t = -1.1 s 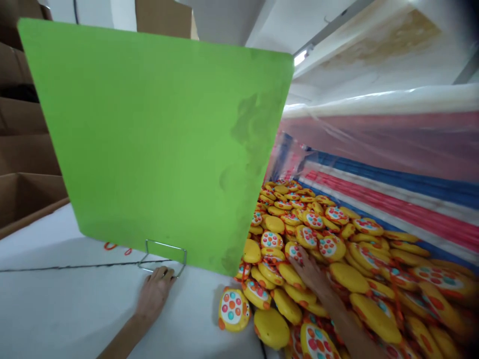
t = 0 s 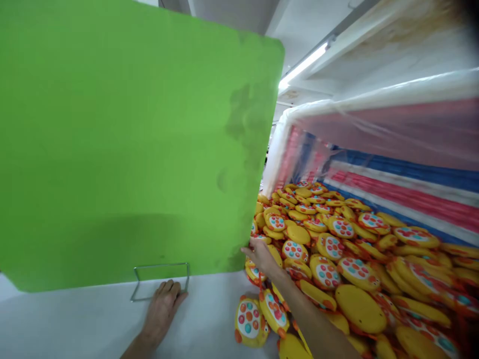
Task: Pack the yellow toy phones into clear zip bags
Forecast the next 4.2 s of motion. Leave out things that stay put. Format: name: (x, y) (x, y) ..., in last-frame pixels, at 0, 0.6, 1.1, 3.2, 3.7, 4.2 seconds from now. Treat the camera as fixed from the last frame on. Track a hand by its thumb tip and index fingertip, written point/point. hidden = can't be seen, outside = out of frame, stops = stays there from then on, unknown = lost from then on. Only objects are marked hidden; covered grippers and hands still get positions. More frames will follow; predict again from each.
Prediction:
green board on wire stand: (135, 155) (171, 158) (188, 156) (190, 163) (187, 164) (187, 164)
left hand: (185, 290)/(181, 297) (217, 275)/(214, 273) (185, 284)/(185, 281) (189, 279)/(188, 270) (189, 310)/(189, 296) (133, 301)/(134, 289)
right hand: (237, 246)/(236, 241) (258, 238)/(257, 235) (263, 241)/(264, 242) unknown

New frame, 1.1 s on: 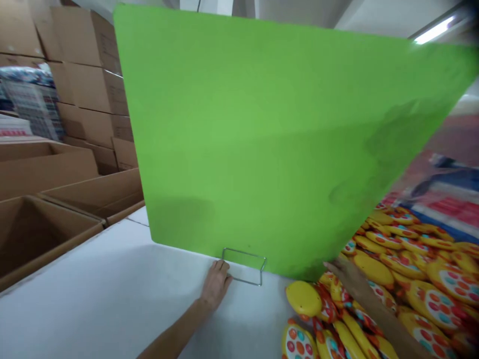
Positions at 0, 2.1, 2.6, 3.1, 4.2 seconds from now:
left hand: (232, 277)/(232, 274) (236, 273)/(235, 265) (236, 304)/(237, 290) (193, 276)/(193, 265) outside/(237, 316)

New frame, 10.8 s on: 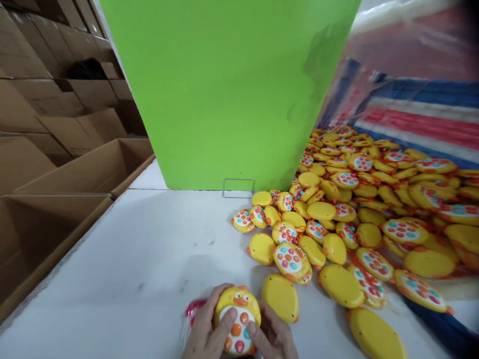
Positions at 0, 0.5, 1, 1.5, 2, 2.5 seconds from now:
yellow duck toy phone: (237, 320) (193, 257) (189, 252) stops
yellow duck toy phone: (280, 297) (275, 294) (271, 296) (260, 298) (245, 317) (240, 317)
left hand: (231, 309)/(230, 290) (198, 257)/(191, 244) (260, 296)/(253, 281) (224, 286)/(222, 276) (252, 341)/(249, 302) (241, 340)/(234, 293)
right hand: (249, 324)/(241, 305) (285, 322)/(273, 289) (286, 298)/(278, 291) (275, 297)/(268, 287) (258, 310)/(253, 295) (260, 317)/(253, 295)

